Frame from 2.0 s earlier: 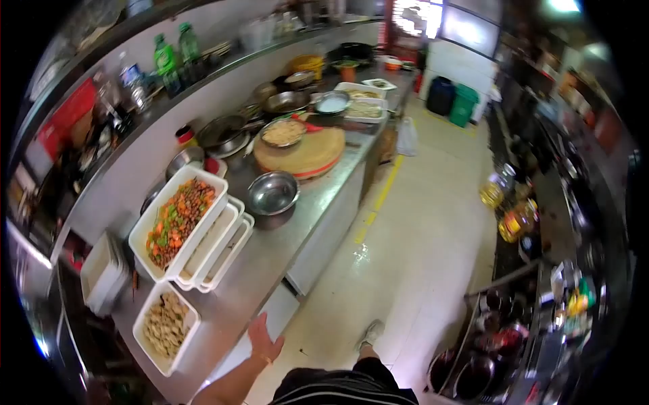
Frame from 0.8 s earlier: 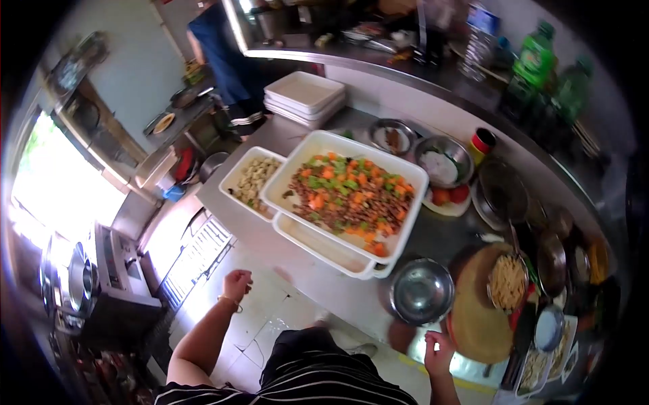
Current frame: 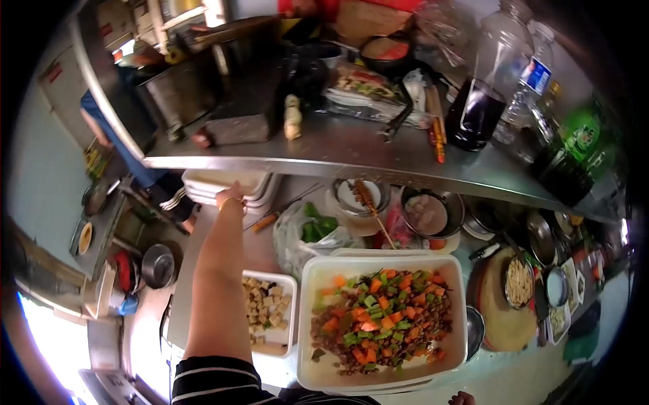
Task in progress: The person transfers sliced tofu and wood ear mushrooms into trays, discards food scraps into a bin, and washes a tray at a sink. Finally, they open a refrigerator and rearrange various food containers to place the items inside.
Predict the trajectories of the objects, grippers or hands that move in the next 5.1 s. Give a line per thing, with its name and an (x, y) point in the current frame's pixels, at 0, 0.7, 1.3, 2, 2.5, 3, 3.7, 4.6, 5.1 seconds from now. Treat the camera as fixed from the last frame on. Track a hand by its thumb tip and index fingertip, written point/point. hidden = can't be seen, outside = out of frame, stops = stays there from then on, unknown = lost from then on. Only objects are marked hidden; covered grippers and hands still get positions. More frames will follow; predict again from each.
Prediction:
white plastic tray: (227, 178) (228, 192) (378, 351) outside hidden hidden outside (482, 370) (496, 335)
steel bowl of tofu strips: (518, 281) (518, 281) (518, 281) (518, 281) (518, 281) (518, 281) (518, 281) (518, 283) (552, 295)
left hand: (238, 183)/(237, 189) (184, 210)/(191, 201) outside/(310, 381) outside unknown
right hand: (460, 397)/(459, 393) (471, 393)/(468, 390) outside outside unknown

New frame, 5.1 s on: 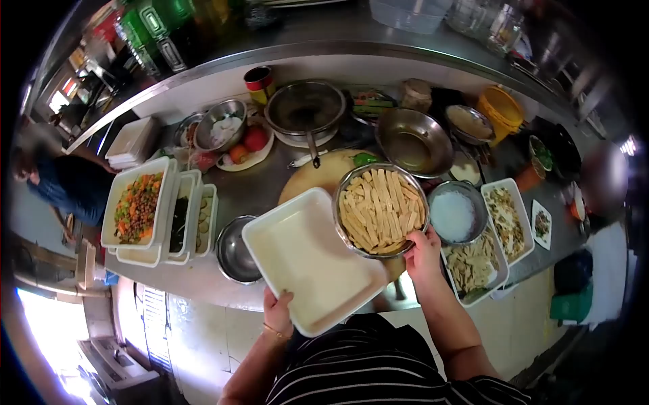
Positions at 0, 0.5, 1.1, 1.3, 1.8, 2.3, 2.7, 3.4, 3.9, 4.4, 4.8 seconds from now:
white plastic tray: (309, 261) (354, 229) stops
steel bowl of tofu strips: (381, 210) (318, 238) (288, 257) (295, 259) (309, 244) (306, 243) (277, 238) (253, 227) (257, 218) (268, 197) (270, 205)
handful of yellow tofu strips: hidden hidden hidden hidden hidden hidden (293, 262) (295, 276) stops
left hand: (292, 296)/(285, 277) (282, 250)/(299, 238) (266, 266)/(269, 253) (266, 266)/(270, 252) (282, 249)/(282, 237) (282, 253)/(276, 240) (252, 250)/(250, 237) (219, 243)/(234, 229) (221, 238)/(244, 221) (223, 207)/(255, 192) (226, 212)/(254, 200)
right hand: (409, 234)/(410, 218) (360, 258)/(363, 237) (283, 258)/(296, 215) (281, 259)/(295, 222) (291, 261)/(303, 215) (287, 253)/(297, 212) (306, 240)/(305, 209) (343, 217)/(339, 204) (345, 198)/(342, 187) (278, 221)/(259, 187) (266, 219)/(257, 196)

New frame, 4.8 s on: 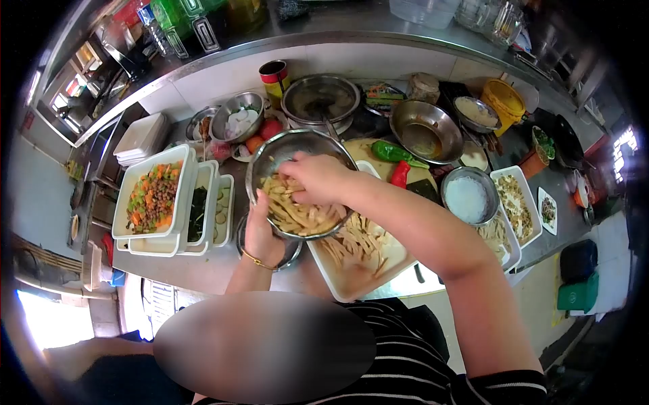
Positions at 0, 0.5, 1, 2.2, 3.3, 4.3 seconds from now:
steel bowl of tofu strips: (302, 183) (325, 204) (284, 211) (431, 226) (476, 191) (491, 199)
steel bowl with white contents: (469, 196) (469, 196) (469, 196) (469, 196) (469, 196) (484, 230)
white tray of pale tofu slices: (498, 238) (498, 238) (498, 238) (498, 238) (498, 238) (485, 261)
left hand: (259, 189)/(286, 179) (292, 210)/(297, 202) (259, 230)/(269, 219) (406, 248)/(402, 224) (461, 194)/(455, 191) (465, 200)/(461, 190)
right hand: (298, 197)/(288, 175) (312, 191)/(316, 181) (355, 213)/(361, 198) (514, 236)/(511, 232) (491, 216)/(490, 210) (488, 275)/(486, 272)

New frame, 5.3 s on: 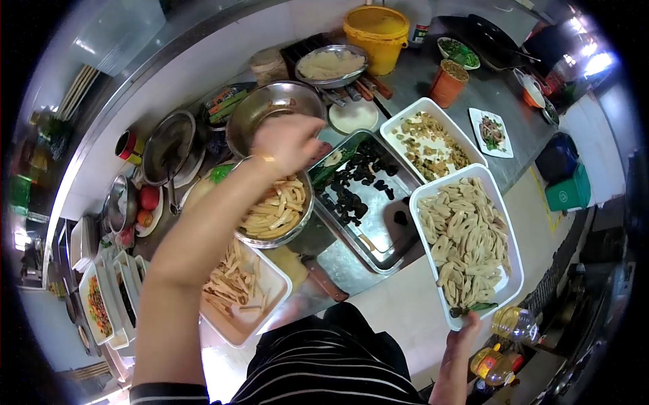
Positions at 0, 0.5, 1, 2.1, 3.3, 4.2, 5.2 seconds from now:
white tray of pale tofu slices: (465, 244) (438, 258) (432, 251) (378, 199) (371, 202) stops
cut green cucumber: (330, 167) (353, 152) (355, 155) (310, 167) (343, 196) (152, 230) hidden
left hand: (313, 143)/(315, 125) (335, 166)/(338, 154) (348, 171)/(338, 158) (308, 155)/(317, 162) (365, 231)/(362, 216) (158, 250)/(146, 241) unknown
right hand: (470, 312)/(472, 300) (451, 323)/(455, 312) (449, 317)/(452, 306) (417, 251)/(419, 261) (368, 244)/(368, 225) (374, 231)/(379, 196) unknown

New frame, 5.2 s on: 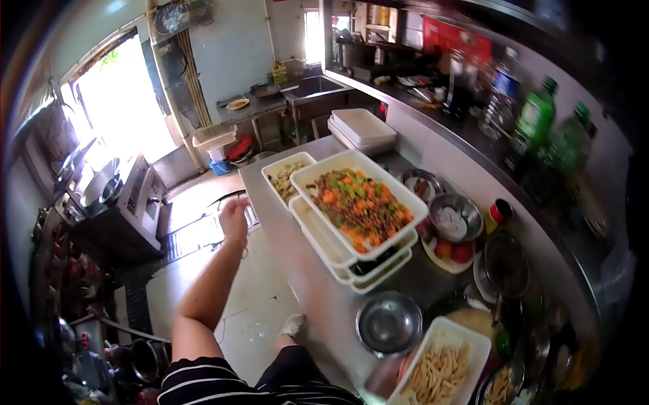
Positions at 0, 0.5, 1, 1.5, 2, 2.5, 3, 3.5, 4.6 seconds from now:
white plastic tray: (362, 126) (362, 126) (354, 130) (329, 109) (359, 221) outside (450, 374) (451, 370) (453, 367)

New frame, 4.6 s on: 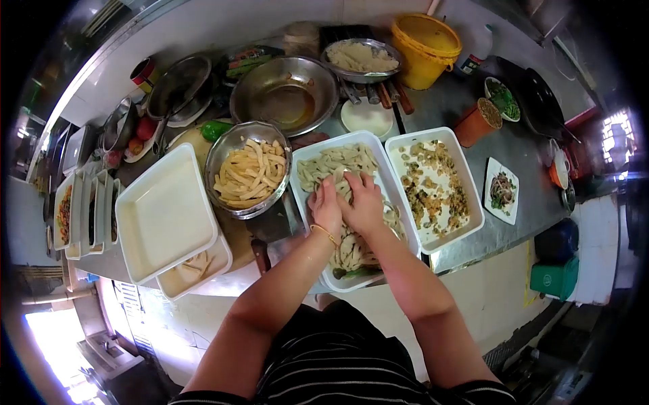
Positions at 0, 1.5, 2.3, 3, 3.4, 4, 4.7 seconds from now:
white tray of pale tofu slices: (352, 208) (352, 208) (352, 208) (349, 210) (348, 212) (356, 310) outside
metal tray of wood ear mushrooms: (310, 253) (310, 253) (310, 253) (305, 252) (302, 252) (305, 313) (285, 402)
handful of pale tofu slices: (345, 190) (165, 215) stops
left hand: (327, 182)/(330, 176) (99, 215)/(106, 209) (128, 220)/(110, 185) (311, 287)/(312, 274) (319, 291)/(326, 275) (291, 339)/(300, 329) (160, 278)/(151, 271)
right hand: (339, 197)/(349, 174) (128, 193)/(125, 189) (387, 187)/(387, 180) (403, 260)/(414, 258) (388, 270)/(396, 265) (360, 373)/(361, 362) outside

